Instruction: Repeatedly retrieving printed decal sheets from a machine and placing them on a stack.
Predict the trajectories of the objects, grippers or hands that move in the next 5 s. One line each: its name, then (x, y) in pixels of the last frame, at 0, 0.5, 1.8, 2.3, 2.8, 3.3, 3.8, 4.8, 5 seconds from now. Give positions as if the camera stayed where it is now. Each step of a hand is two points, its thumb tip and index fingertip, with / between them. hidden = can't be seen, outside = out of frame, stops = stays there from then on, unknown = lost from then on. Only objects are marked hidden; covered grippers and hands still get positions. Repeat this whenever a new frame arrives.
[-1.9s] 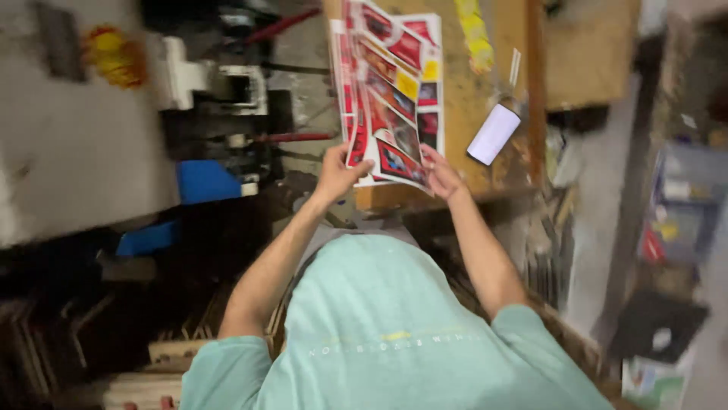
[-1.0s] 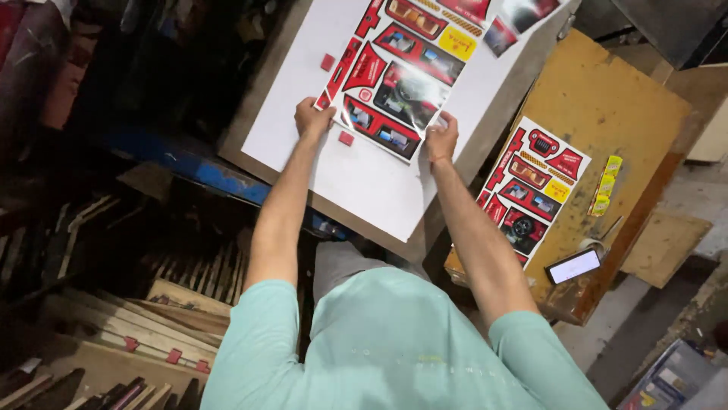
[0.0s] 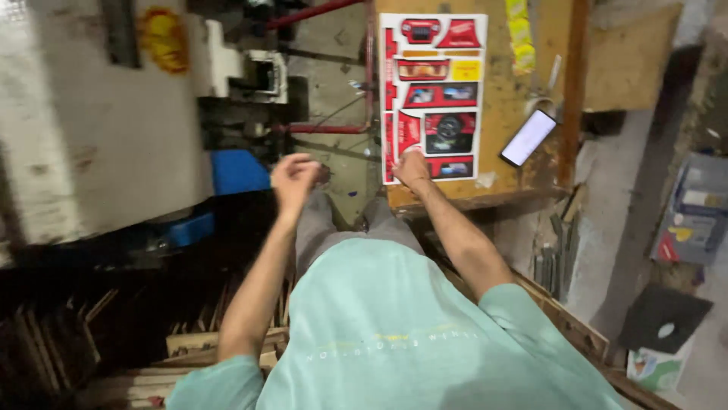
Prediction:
red printed decal sheet: (432, 97) (410, 97) (157, 27) hidden hidden hidden hidden hidden hidden
red printed decal sheet: hidden hidden (425, 100) (425, 100) (398, 96) (309, 80) (164, 24) hidden hidden
red printed decal sheet: hidden hidden hidden hidden hidden (421, 90) (421, 90) (421, 90) (393, 93)
left hand: (311, 167)/(308, 159) (399, 162)/(397, 158) (148, 134)/(138, 133) (265, 174)/(258, 166) (379, 168)/(378, 164) (262, 151)/(260, 142) (142, 118)/(136, 117) (239, 164)/(232, 156) (347, 183)/(346, 172)
right hand: (392, 167)/(402, 167) (440, 158)/(444, 148) (286, 76)/(285, 66) (373, 176)/(391, 175) (408, 165)/(414, 159) (376, 127)/(368, 98) (251, 81)/(250, 59) (385, 154)/(376, 158) (356, 162)/(359, 163)

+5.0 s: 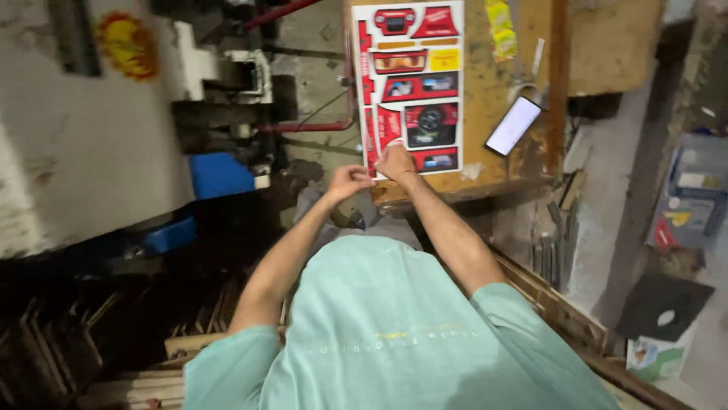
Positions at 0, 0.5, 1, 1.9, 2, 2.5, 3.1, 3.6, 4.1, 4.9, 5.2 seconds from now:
red printed decal sheet: (409, 89) (405, 77) (163, 31) outside outside outside outside outside hidden hidden hidden
red printed decal sheet: hidden (435, 82) (435, 82) (435, 82) (435, 82) (385, 80) (369, 74) (177, 14) (206, 20) hidden hidden
red printed decal sheet: hidden hidden hidden hidden hidden hidden (405, 82) (405, 82) (405, 82) (405, 82) (388, 81)
left hand: (365, 179)/(364, 169) (390, 148)/(389, 141) (154, 150)/(147, 143) (109, 139)/(95, 138) (96, 157)/(80, 153) (358, 179)/(356, 169) (358, 141)/(357, 133) (131, 137)/(120, 131) (152, 118)/(147, 117) (328, 171)/(325, 160) (374, 154)/(372, 150)
right hand: (374, 158)/(377, 159) (434, 142)/(430, 132) (300, 102)/(291, 73) (328, 82)/(338, 83) (356, 123)/(374, 123) (364, 155)/(370, 155) (406, 132)/(399, 114) (242, 84)/(241, 59) (255, 77)/(248, 61) (364, 158)/(373, 158) (403, 154)/(410, 148)

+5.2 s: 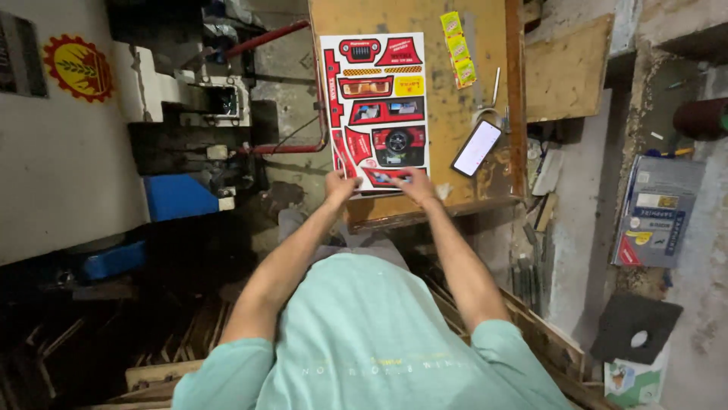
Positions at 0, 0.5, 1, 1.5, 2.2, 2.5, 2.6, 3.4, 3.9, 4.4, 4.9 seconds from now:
red printed decal sheet: (374, 112) (270, 105) (141, 41) (118, 42) (118, 42) (118, 42) (118, 42) (118, 42) hidden hidden hidden
red printed decal sheet: hidden (366, 105) (366, 105) (366, 105) (366, 105) (343, 103) (341, 98) (54, 37) (96, 34) hidden hidden
red printed decal sheet: hidden hidden hidden hidden hidden hidden hidden (373, 106) (373, 106) (373, 106) (348, 102)
left hand: (361, 180)/(359, 176) (224, 159)/(220, 147) (114, 133)/(105, 133) (113, 148)/(103, 146) (303, 186)/(301, 175) (338, 171)/(335, 166) (334, 166)/(331, 161) (70, 136)/(65, 134) (97, 133)/(93, 132) (52, 188)/(42, 183) (337, 182)/(336, 178)
right hand: (389, 181)/(395, 174) (339, 148)/(325, 121) (218, 102)/(221, 80) (241, 92)/(237, 78) (342, 176)/(349, 175) (372, 169)/(379, 161) (387, 162)/(394, 150) (197, 102)/(198, 79) (203, 85)/(200, 69) (315, 185)/(335, 179) (345, 178)/(347, 173)

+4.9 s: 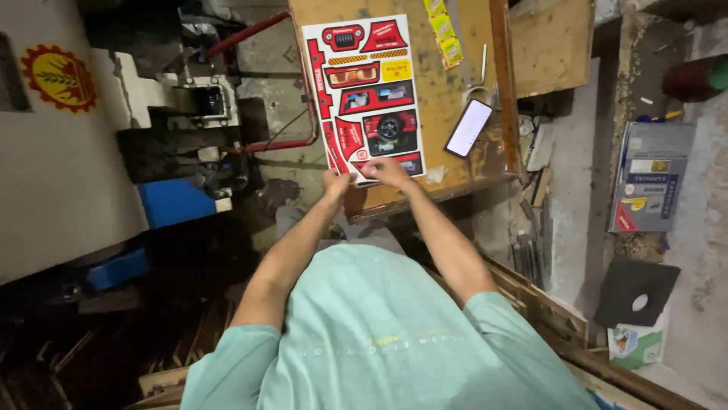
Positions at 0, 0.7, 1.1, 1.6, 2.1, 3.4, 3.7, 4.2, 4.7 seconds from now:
red printed decal sheet: (364, 98) (188, 88) (136, 48) (101, 54) (101, 54) (101, 54) (101, 54) hidden hidden
red printed decal sheet: hidden (374, 94) (374, 94) (374, 94) (374, 94) (94, 57) (101, 38) (44, 62) (44, 62)
left hand: (358, 176)/(357, 173) (141, 178)/(135, 169) (105, 146)/(96, 146) (76, 166)/(64, 165) (203, 179)/(197, 173) (88, 164)/(83, 160) (94, 132)/(86, 133) (38, 174)/(22, 173) (238, 177)/(233, 168)
right hand: (367, 172)/(368, 167) (280, 125)/(269, 95) (212, 96)/(211, 77) (225, 83)/(226, 79) (351, 150)/(342, 161) (194, 101)/(188, 75) (201, 79)/(197, 60) (276, 97)/(286, 98) (318, 158)/(327, 157)

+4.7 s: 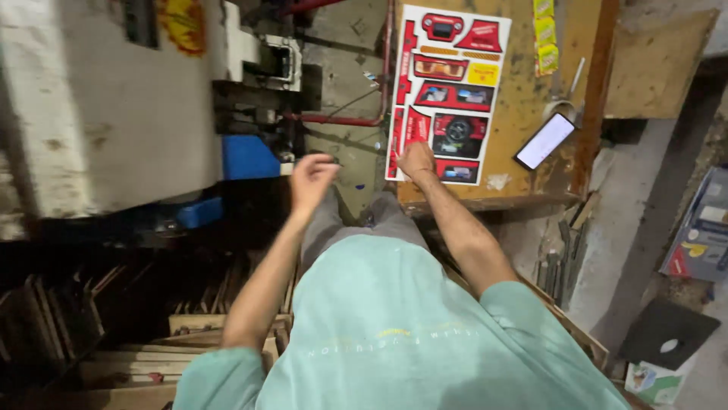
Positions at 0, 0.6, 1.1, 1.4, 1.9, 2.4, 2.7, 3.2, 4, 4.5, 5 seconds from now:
red printed decal sheet: (448, 96) (437, 94) (247, 41) (221, 18) (204, 25) (204, 25) (204, 25) (204, 25) (204, 25) hidden hidden
red printed decal sheet: hidden (414, 103) (414, 103) (414, 103) (414, 103) (414, 103) (440, 98) (411, 112) outside (65, 39) (65, 39)
left hand: (332, 173)/(329, 163) (429, 147)/(421, 140) (201, 145)/(194, 133) (184, 106)/(179, 106) (161, 124)/(146, 121) (263, 168)/(255, 161) (410, 193)/(404, 174) (394, 147)/(387, 133) (176, 81)/(168, 84) (102, 139)/(85, 135) (356, 171)/(353, 159)
right hand: (397, 158)/(406, 159) (464, 147)/(459, 136) (334, 97)/(328, 63) (290, 63)/(295, 44) (341, 62)/(345, 62) (389, 161)/(402, 162) (397, 157)/(405, 156) (430, 145)/(422, 122) (295, 40)/(296, 24) (374, 110)/(391, 110) (383, 148)/(392, 150)

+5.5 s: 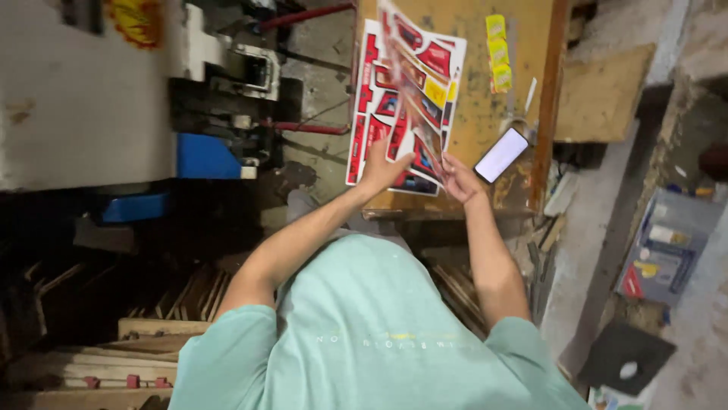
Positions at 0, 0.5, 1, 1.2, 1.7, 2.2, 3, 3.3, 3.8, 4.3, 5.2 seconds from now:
red printed decal sheet: (415, 102) (232, 12) outside (211, 10) hidden hidden (23, 20) (23, 20) hidden hidden hidden
red printed decal sheet: (375, 105) (375, 105) (375, 105) (375, 105) (375, 105) (394, 102) outside outside outside hidden hidden
red printed decal sheet: hidden hidden hidden hidden hidden hidden (402, 98) (402, 98) (402, 98) (402, 98) (335, 68)
left hand: (408, 152)/(400, 139) (164, 109)/(158, 98) (157, 73)/(150, 76) (157, 94)/(151, 95) (147, 143)/(139, 136) (377, 168)/(368, 158) (122, 95)/(114, 87) (135, 70)/(126, 68) (106, 94)/(92, 91) (211, 150)/(204, 141) (275, 114)/(270, 94)
right hand: (441, 163)/(439, 153) (305, 82)/(306, 50) (278, 54)/(278, 38) (275, 51)/(274, 41) (352, 168)/(368, 164) (382, 162)/(385, 160) (270, 54)/(273, 26) (256, 38)/(257, 17) (303, 46)/(308, 47) (346, 157)/(362, 155) (382, 120)/(374, 96)

